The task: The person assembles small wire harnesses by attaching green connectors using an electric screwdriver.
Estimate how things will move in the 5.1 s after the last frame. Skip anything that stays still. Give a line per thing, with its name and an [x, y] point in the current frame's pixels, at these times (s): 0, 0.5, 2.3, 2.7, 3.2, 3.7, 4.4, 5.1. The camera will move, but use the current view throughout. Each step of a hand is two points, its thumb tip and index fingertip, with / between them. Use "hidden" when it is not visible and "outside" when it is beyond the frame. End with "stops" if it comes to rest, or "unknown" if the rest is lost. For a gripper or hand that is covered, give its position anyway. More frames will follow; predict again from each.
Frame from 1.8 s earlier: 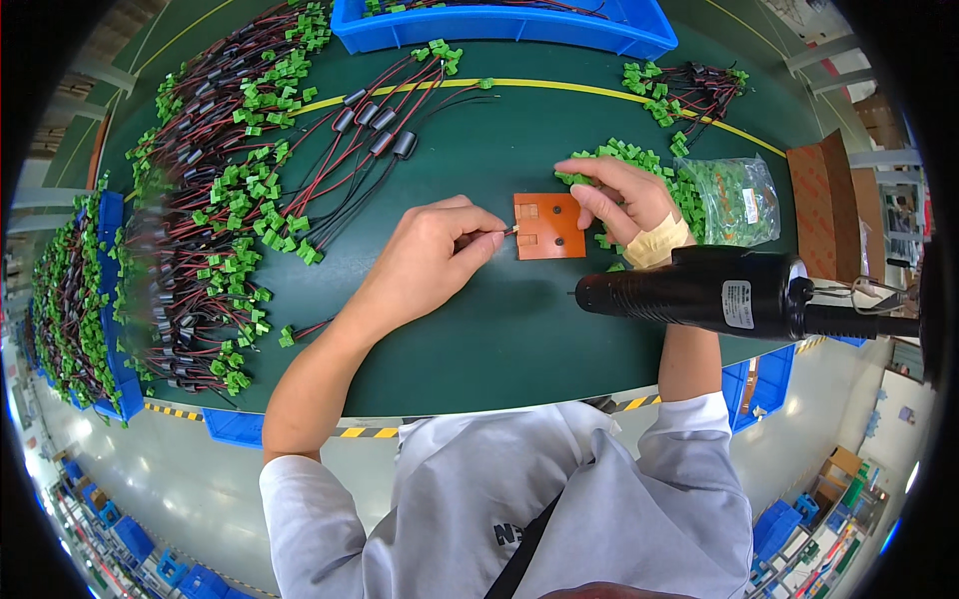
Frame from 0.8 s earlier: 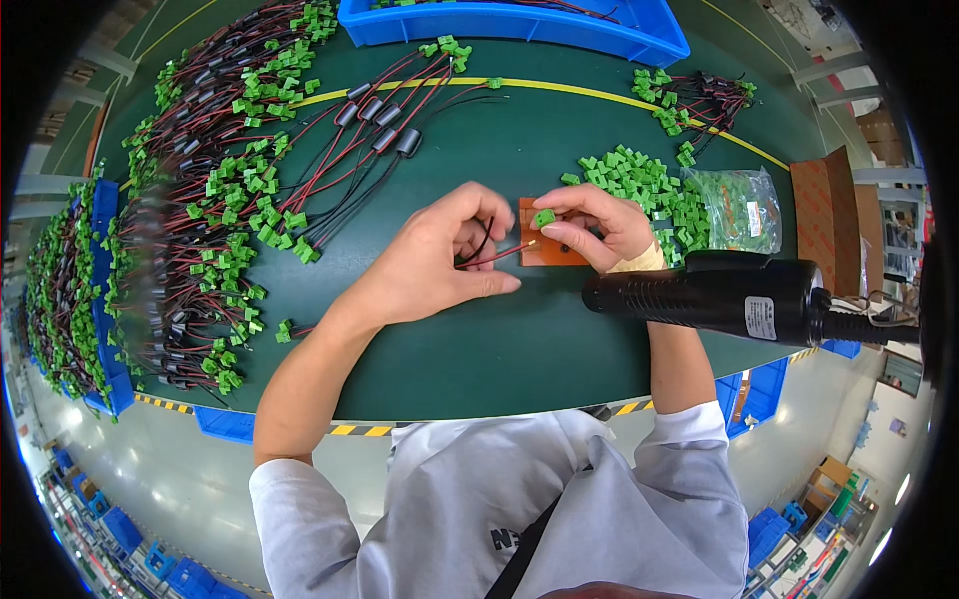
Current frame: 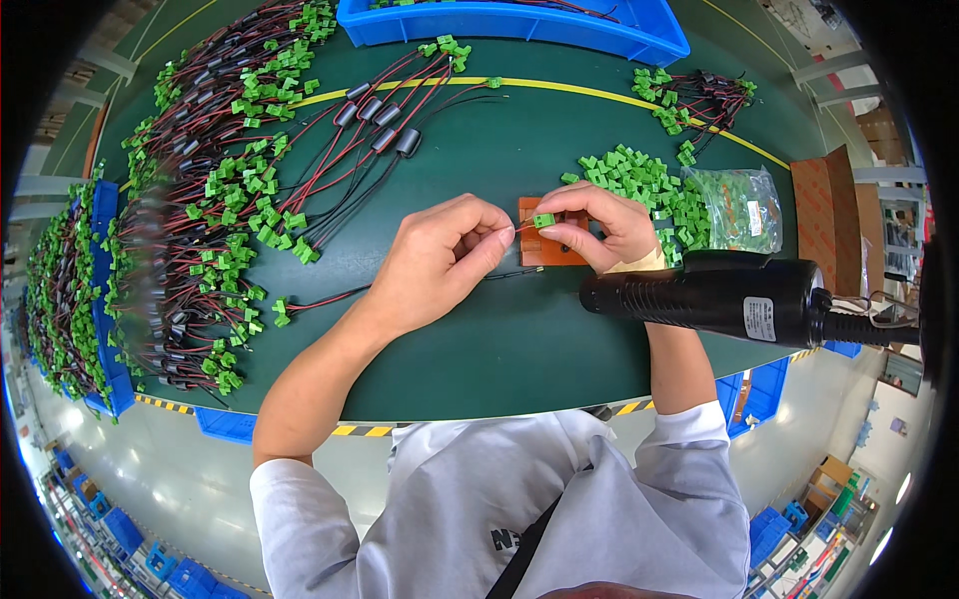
black electric screwdriver: [707, 297] [707, 297] [678, 232] [654, 223] [657, 229] [643, 209] [713, 212] [724, 221]
small green connector: [544, 220] [540, 223] [536, 244] [535, 243] [534, 244] [534, 245] [512, 226] [494, 196]
red and black wire harness: [420, 270] [419, 272] [423, 274] [416, 276] [413, 279] [416, 278] [398, 276] [386, 257]
left hand: [504, 236]/[500, 234] [507, 237]/[505, 235] [511, 242]/[507, 243] [513, 242]/[510, 241] [514, 240]/[510, 237] [514, 240]/[511, 239] [491, 226]/[487, 221] [470, 206]/[465, 201]
right hand: [547, 231]/[542, 209] [544, 232]/[538, 207] [648, 195]/[682, 161] [635, 180]/[663, 155] [654, 188]/[672, 153] [611, 171]/[641, 148] [800, 257]/[721, 127] [505, 212]/[492, 185]

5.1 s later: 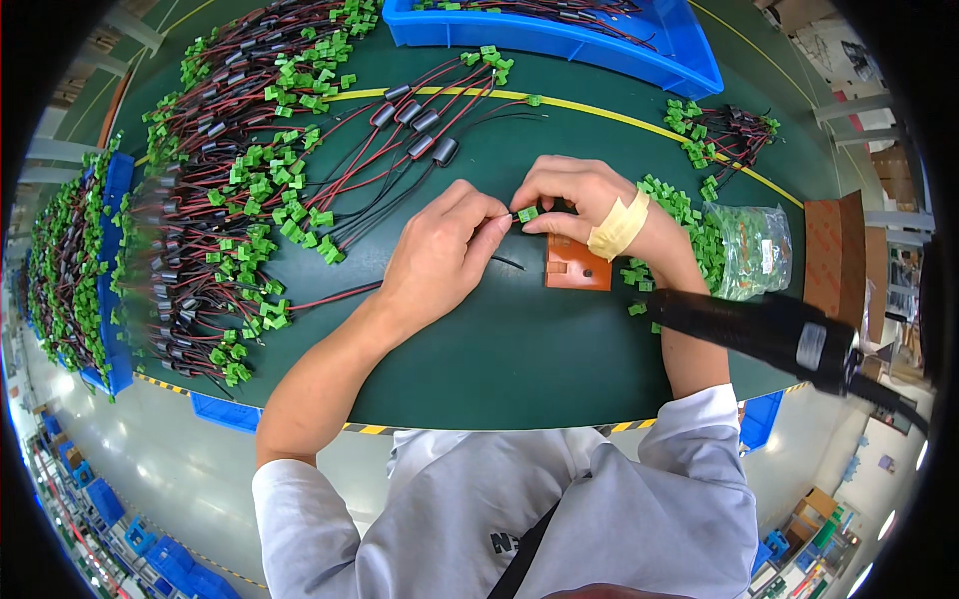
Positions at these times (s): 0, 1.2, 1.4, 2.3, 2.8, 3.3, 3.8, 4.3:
small green connector: [526, 214] [525, 224] [520, 226] [507, 229] stops
bunch of wire harnesses with green connectors at both ends: [414, 124] [399, 161] [398, 162] [398, 162] [400, 166] [402, 169] stops
left hand: [501, 221]/[495, 216] [449, 208]/[450, 164] [491, 245]/[479, 232] [485, 250]/[481, 236] [464, 236]/[456, 221] [458, 220]/[451, 206] [429, 204]/[432, 186] [418, 187]/[419, 164]
right hand: [533, 230]/[523, 203] [535, 234]/[529, 214] [535, 235]/[533, 216] [535, 173]/[532, 154] [532, 160]/[523, 142] [521, 153]/[521, 141] [523, 153]/[526, 150] [523, 126]/[518, 108]

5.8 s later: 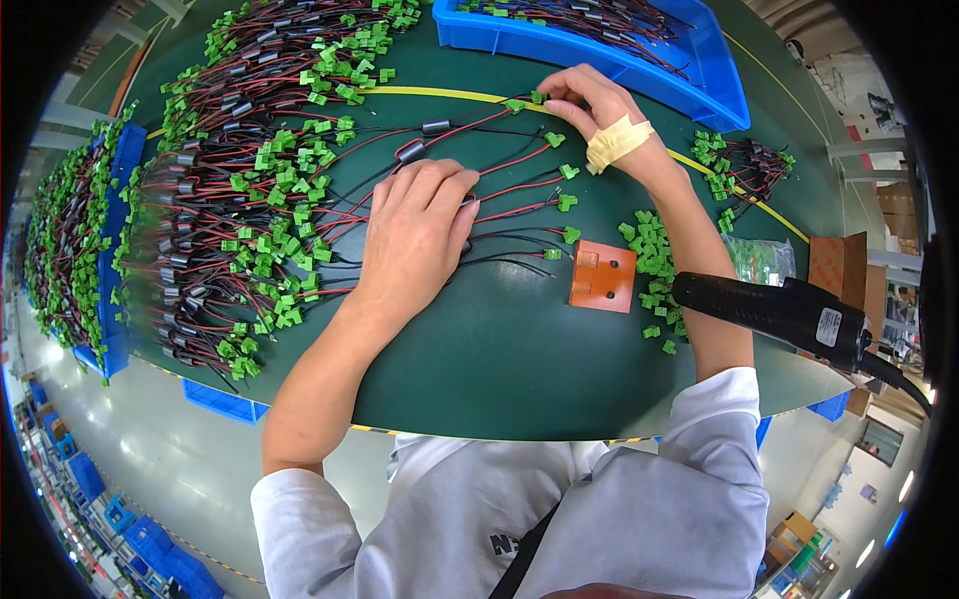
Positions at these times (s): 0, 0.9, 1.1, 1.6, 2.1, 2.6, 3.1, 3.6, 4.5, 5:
red and black wire harness: [435, 274] [435, 274] [435, 274] [435, 274] [443, 282] [447, 283] [465, 263] hidden hidden hidden
bunch of wire harnesses with green connectors at both ends: [437, 189] [443, 193] [447, 198] [450, 199] [470, 207] [470, 221] [472, 217] [646, 160] [619, 22] [624, 7]
left hand: [471, 209]/[472, 178] [467, 200]/[462, 163] [439, 186]/[442, 156] [441, 189]/[449, 166] [467, 194]/[480, 175] [426, 285]/[430, 198] [446, 262]/[434, 158] [504, 193]/[520, 138] [573, 25]/outside [576, 52]/[576, 28]
right hand: [544, 110]/[547, 96] [545, 103]/[536, 88] [537, 114]/[530, 94] [548, 139]/[543, 122] [506, 116]/[496, 98] [518, 273]/[505, 177] [513, 208]/[496, 178] [665, 162]/[664, 142] [798, 211]/[812, 189] [756, 255]/[767, 248]

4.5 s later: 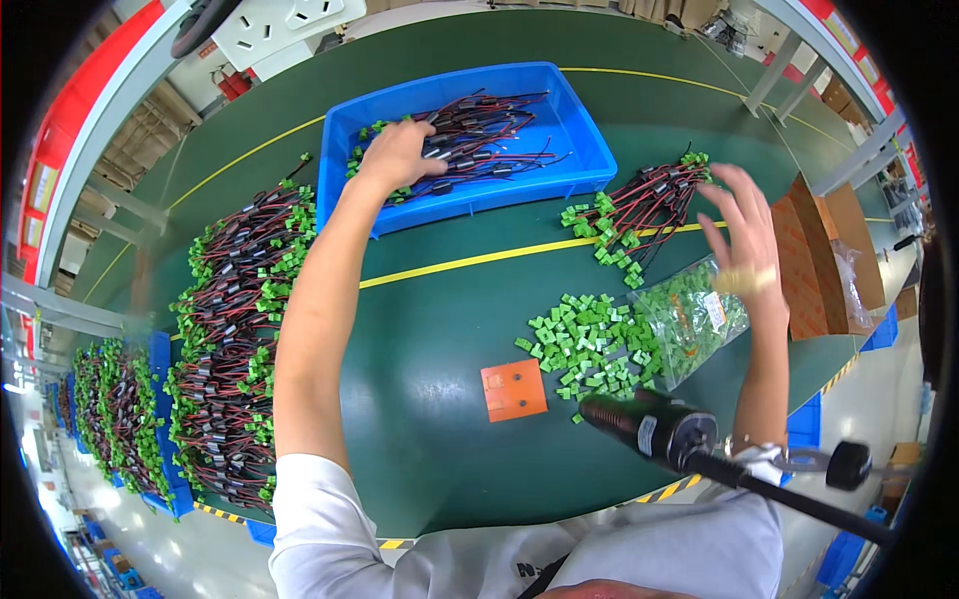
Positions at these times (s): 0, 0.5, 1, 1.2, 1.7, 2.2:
bunch of wire harnesses with bare ends: [457, 124] [454, 132] [389, 89] [357, 149] [401, 379] [411, 408]
left hand: [444, 167]/[437, 131] [464, 183]/[460, 157] [403, 102]/[391, 87] [362, 174]/[355, 161] [394, 402]/[375, 369] [422, 448]/[413, 391]
right hand: [709, 219]/[708, 189] [676, 294]/[678, 284] [676, 296]/[678, 289] [673, 298]/[675, 288] [482, 423]/[467, 385] [441, 444]/[425, 422]

